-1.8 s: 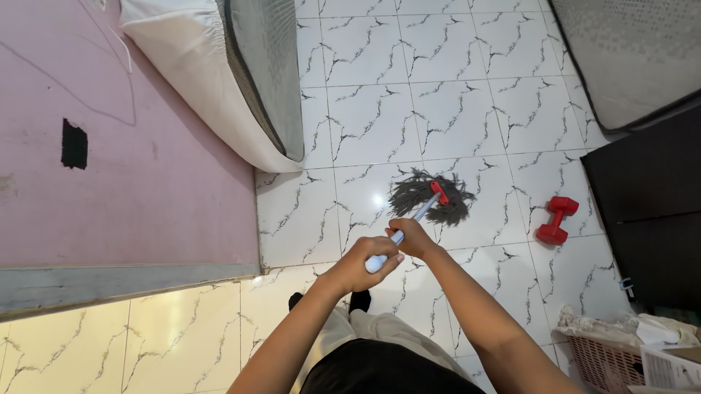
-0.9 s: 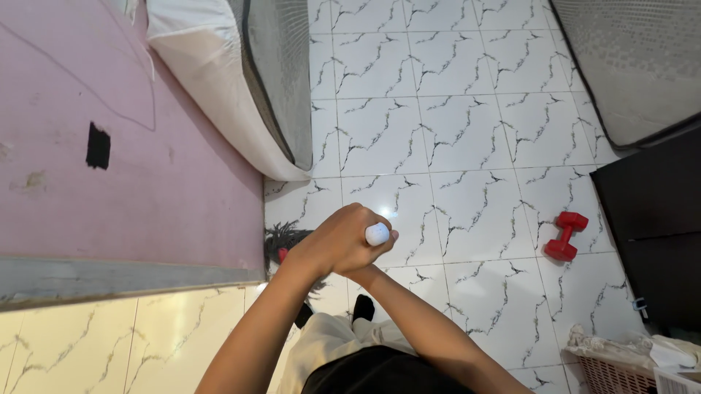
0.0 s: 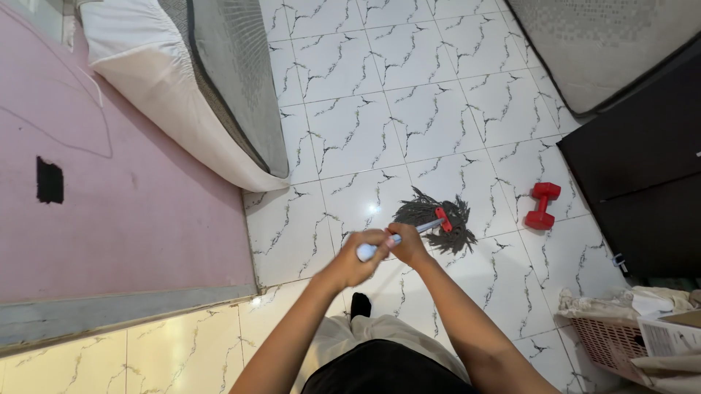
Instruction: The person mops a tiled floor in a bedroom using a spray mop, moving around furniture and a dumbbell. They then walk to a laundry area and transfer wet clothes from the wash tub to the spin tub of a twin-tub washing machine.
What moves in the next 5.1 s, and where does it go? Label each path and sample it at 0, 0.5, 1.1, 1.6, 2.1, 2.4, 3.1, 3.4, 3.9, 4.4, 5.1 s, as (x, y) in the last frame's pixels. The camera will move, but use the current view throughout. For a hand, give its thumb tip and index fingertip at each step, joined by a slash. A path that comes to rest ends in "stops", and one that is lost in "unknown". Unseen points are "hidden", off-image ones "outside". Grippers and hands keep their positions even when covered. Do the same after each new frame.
string mop with pale blue handle: (421, 228) (362, 208) (477, 268) (495, 285) (434, 204) (474, 266) (482, 298) (465, 257) (440, 266) (450, 340) (457, 352)
left hand: (395, 241)/(390, 252) (421, 241)/(403, 250) (494, 270)/(474, 269) (481, 261)/(467, 265) (488, 276)/(472, 268) (484, 311)/(469, 295) (483, 272)/(471, 271) (498, 273)/(472, 253) (476, 341)/(455, 314) (436, 342)/(425, 328) (425, 320)/(425, 332)
right hand: (385, 237)/(389, 236) (354, 212)/(354, 222) (438, 258)/(440, 252) (445, 260)/(450, 263) (429, 217)/(425, 221) (443, 273)/(444, 268) (444, 267)/(444, 270) (416, 225)/(430, 216) (436, 281)/(431, 268) (416, 309)/(419, 313) (420, 309)/(421, 316)

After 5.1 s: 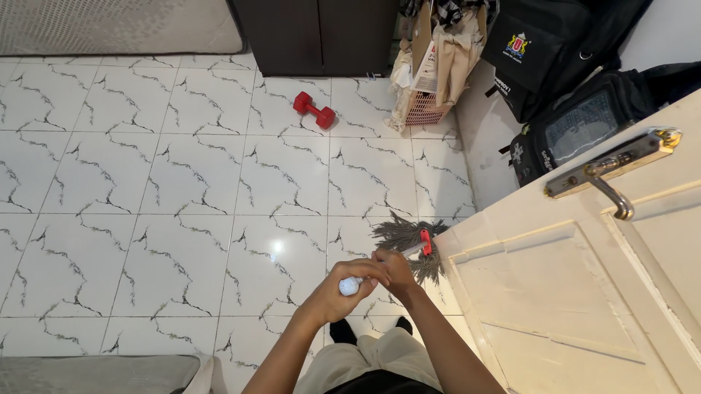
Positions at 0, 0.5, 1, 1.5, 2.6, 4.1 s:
string mop with pale blue handle: (407, 252) (418, 251) (426, 248) (412, 246) (403, 242) (467, 320)
left hand: (375, 282)/(385, 285) (380, 292)/(393, 296) (395, 289)/(407, 292) (374, 275)/(378, 279) (399, 280)/(408, 280) outside
right hand: (370, 266)/(377, 266) (384, 269)/(390, 270) (396, 266)/(402, 268) (376, 254)/(388, 261) (383, 255)/(387, 262) (433, 320)/(444, 324)

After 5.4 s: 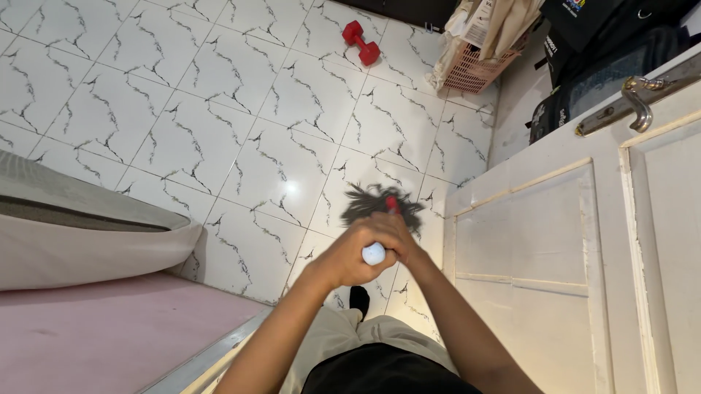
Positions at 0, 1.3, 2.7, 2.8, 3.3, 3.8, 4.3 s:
string mop with pale blue handle: (387, 217) (316, 236) (304, 262) (324, 262) (383, 285) (252, 357) (331, 363)
left hand: (391, 255)/(401, 255) (370, 265)/(375, 266) (361, 300)/(371, 297) (369, 306)/(377, 307) (342, 337)/(348, 338) outside outside
right hand: (369, 228)/(373, 227) (334, 243)/(322, 234) (321, 264)/(321, 270) (335, 270)/(329, 268) (353, 291)/(357, 286) (266, 337)/(286, 345) (336, 353)/(335, 332)

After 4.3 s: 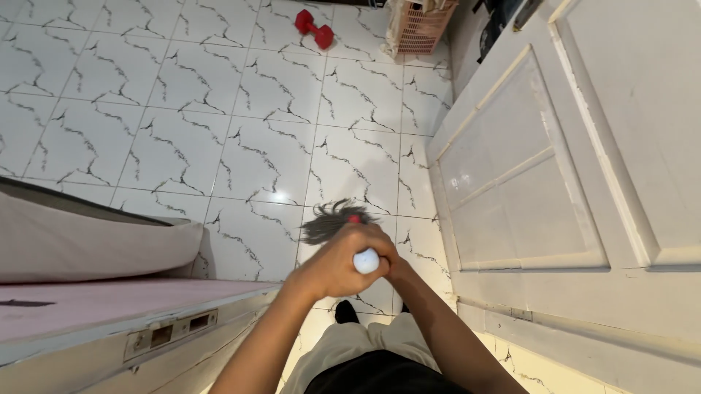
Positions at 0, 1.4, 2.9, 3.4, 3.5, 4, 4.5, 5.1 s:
string mop with pale blue handle: (355, 228) (327, 241) (372, 258) (398, 251) (389, 260) (368, 309) (444, 312) (487, 374)
left hand: (384, 264)/(393, 264) (388, 259)/(393, 255) (404, 278)/(411, 277) (365, 286)/(372, 290) (349, 283)/(357, 289) (413, 332)/(412, 329) outside outside
right hand: (357, 245)/(352, 230) (350, 239)/(348, 243) (360, 259)/(357, 256) (363, 269)/(367, 261) (347, 273)/(349, 265) (328, 309)/(323, 291) (412, 315)/(419, 315) (443, 354)/(441, 345)

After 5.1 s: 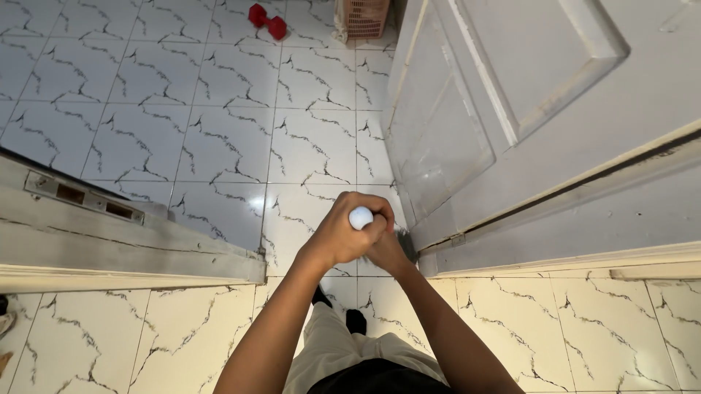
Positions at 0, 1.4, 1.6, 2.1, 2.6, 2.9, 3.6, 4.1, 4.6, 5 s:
string mop with pale blue handle: (372, 228) (373, 215) (371, 205) (370, 178) (375, 256) (359, 257) (322, 242) (276, 305) (229, 283) (237, 344)
left hand: (381, 223)/(385, 230) (378, 183)/(382, 195) (378, 185)/(380, 193) (383, 239)/(387, 237) (378, 200)/(390, 208) (362, 241)/(374, 241) (334, 249)/(344, 239) (252, 299)/(266, 291) (264, 326)/(271, 309) (205, 298)/(219, 294)
right hand: (354, 239)/(354, 233) (360, 219)/(368, 220) (354, 205)/(357, 202) (362, 205)/(368, 208) (354, 240)/(357, 231) (340, 242)/(334, 232) (316, 263)/(310, 251) (264, 284)/(261, 275) (255, 286)/(263, 278) (236, 292)/(235, 286)

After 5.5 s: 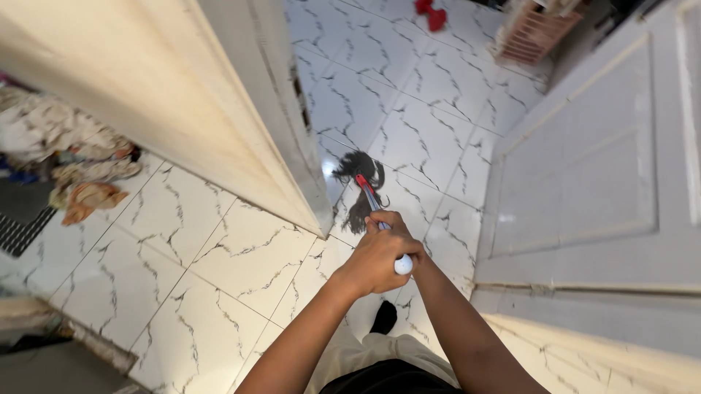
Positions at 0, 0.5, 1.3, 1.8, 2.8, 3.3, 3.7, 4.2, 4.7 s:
string mop with pale blue handle: (373, 204) (432, 288) (369, 271) (438, 337) outside outside outside hidden hidden
left hand: (404, 267)/(418, 261) (410, 298)/(417, 304) (397, 313)/(393, 313) outside outside outside outside unknown
right hand: (370, 229)/(374, 220) (403, 287)/(404, 283) (358, 260)/(354, 246) (430, 335)/(433, 321) (449, 390)/(469, 372) outside outside unknown

